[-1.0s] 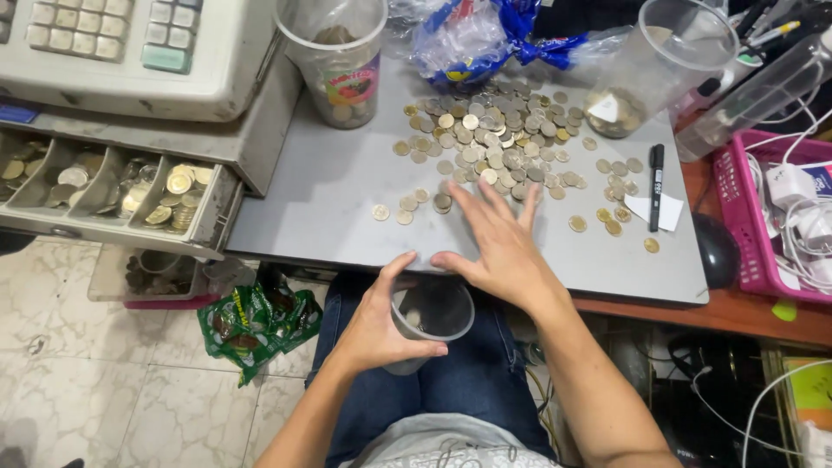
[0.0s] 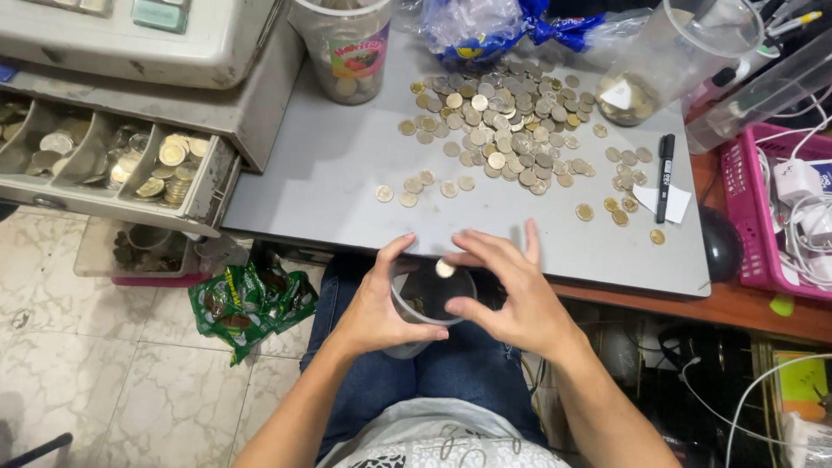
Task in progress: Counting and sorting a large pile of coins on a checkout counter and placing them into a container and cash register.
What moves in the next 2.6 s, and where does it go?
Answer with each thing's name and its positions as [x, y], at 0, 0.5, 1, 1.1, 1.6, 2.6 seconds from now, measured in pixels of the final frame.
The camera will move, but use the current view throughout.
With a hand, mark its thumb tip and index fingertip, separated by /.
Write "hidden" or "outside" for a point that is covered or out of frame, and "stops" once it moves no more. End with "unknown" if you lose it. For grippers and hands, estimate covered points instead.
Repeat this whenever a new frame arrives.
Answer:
clear plastic cup: [429, 302] [428, 301] [406, 298] [405, 294] [409, 291] [413, 296]
left hand: [447, 337]/[413, 232] [443, 338]/[412, 230] [429, 330]/[386, 227] stops
right hand: [445, 301]/[457, 232] [435, 272]/[453, 194] [391, 293]/[397, 210] [396, 307]/[398, 228] [401, 303]/[404, 232] [411, 235]/[431, 161]

